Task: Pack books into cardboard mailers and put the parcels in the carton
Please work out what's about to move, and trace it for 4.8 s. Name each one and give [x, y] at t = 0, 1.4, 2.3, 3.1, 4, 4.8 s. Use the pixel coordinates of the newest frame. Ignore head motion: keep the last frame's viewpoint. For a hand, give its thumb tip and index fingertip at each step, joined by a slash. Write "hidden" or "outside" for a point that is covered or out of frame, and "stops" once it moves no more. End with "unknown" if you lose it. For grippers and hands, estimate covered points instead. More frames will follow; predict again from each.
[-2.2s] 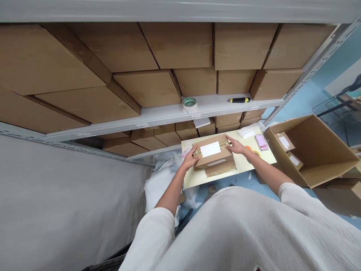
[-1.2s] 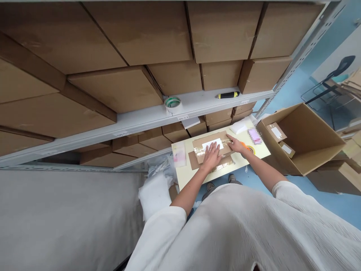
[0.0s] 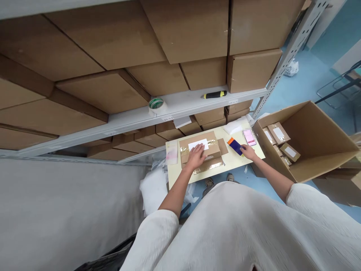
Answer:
orange and blue tape dispenser: [236, 147] [197, 139] hidden [203, 139] [203, 139] [191, 145]
left hand: [206, 155]/[206, 145] [201, 157]/[202, 148] [201, 157]/[202, 148] [197, 141]/[197, 137] [196, 139]/[194, 136] [187, 145]/[180, 144]
right hand: [240, 148]/[238, 148] [208, 144]/[209, 135] unknown

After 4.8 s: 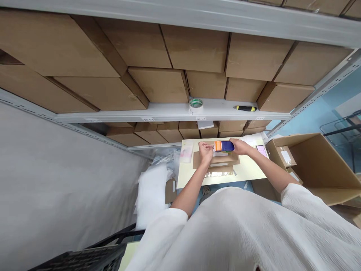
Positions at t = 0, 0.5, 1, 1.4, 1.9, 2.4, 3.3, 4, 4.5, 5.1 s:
orange and blue tape dispenser: [224, 146] [221, 146] [213, 146] [212, 146] [213, 147] [218, 147] [258, 147] [246, 149] [245, 152] [255, 153]
left hand: [212, 146]/[206, 144] [195, 150]/[187, 149] [193, 152]/[186, 151] [200, 154]/[196, 153] [205, 154]/[203, 144] [213, 159]/[209, 142] [212, 159]/[209, 144] stops
right hand: [229, 152]/[230, 146] [228, 151]/[229, 145] [221, 151]/[223, 144] [221, 150]/[223, 144] [223, 151]/[223, 144] [224, 153]/[226, 146] [266, 151]/[262, 147] [248, 153]/[244, 147] [243, 159]/[244, 152] [251, 158]/[256, 158]

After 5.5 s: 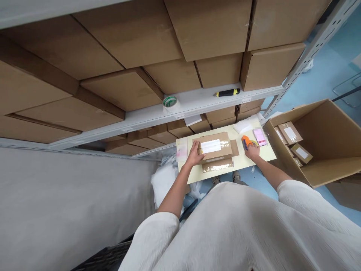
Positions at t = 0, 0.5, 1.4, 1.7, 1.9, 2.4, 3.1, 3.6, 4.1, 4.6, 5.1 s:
small cardboard mailer box with white labels: [215, 148] [213, 148] [208, 142] [210, 144] [212, 147] [213, 148] [209, 146] stops
left hand: [205, 155]/[199, 141] [208, 147]/[193, 138] [192, 144]/[183, 134] [199, 158]/[188, 145] unknown
right hand: [247, 150]/[248, 147] [218, 141]/[226, 131] [223, 134]/[229, 124] [226, 141]/[230, 136] [227, 144]/[231, 143] unknown

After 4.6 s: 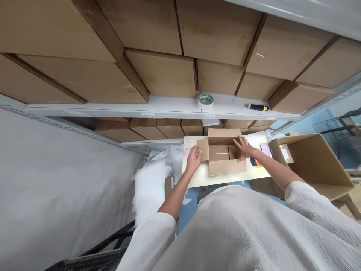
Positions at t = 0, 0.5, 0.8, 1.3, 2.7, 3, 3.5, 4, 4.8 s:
pink book in white wrapping: [187, 151] [190, 150] [190, 150] [190, 145] [228, 154] [228, 154] hidden hidden hidden
left hand: [200, 151]/[200, 146] [189, 149]/[184, 147] [190, 150]/[185, 147] [189, 147]/[188, 148] [205, 149]/[202, 144] [216, 157]/[212, 150] [213, 152]/[206, 143] [214, 152]/[212, 145] [222, 156]/[221, 148]
right hand: [236, 163]/[234, 139] [236, 163]/[234, 140] [236, 163]/[234, 140] [236, 163]/[234, 140] [253, 140]/[251, 134] [243, 143]/[240, 137] [242, 140]/[242, 140] [240, 148]/[241, 145] [255, 160]/[255, 160]

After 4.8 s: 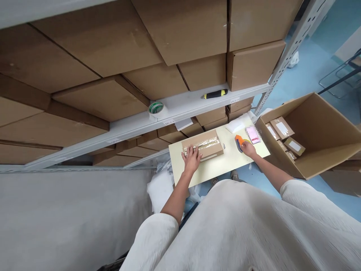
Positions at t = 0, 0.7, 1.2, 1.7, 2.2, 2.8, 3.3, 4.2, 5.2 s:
orange and blue tape dispenser: [242, 144] [240, 142] [211, 138] [201, 140] [204, 139] [207, 139] [208, 139] [197, 143] [191, 143]
left hand: [200, 154]/[199, 147] [200, 154]/[199, 147] [201, 154]/[200, 146] [200, 154]/[200, 147] [199, 154]/[199, 146] [195, 139]/[192, 138] unknown
right hand: [240, 146]/[241, 146] [240, 146]/[242, 145] [218, 137]/[216, 135] [209, 138]/[207, 134] [212, 144]/[211, 134] [216, 142]/[214, 134] [218, 142]/[216, 134] [210, 146]/[206, 138] [200, 147]/[199, 137]

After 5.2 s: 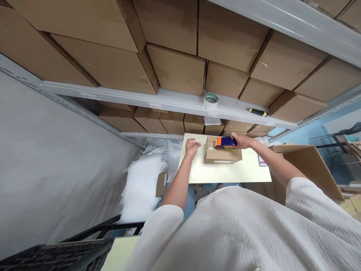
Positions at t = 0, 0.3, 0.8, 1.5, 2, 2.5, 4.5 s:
orange and blue tape dispenser: [226, 142] [224, 141] [224, 142] [225, 142] [224, 145] [237, 144] hidden
left hand: [201, 144]/[194, 140] [201, 144]/[194, 141] [207, 147]/[202, 145] [210, 151]/[207, 140] [214, 153]/[212, 138] [214, 153]/[211, 139] unknown
right hand: [230, 149]/[233, 140] [229, 149]/[232, 140] [228, 149]/[231, 140] [228, 149]/[228, 140] [233, 151]/[230, 144] [245, 151]/[243, 144] unknown

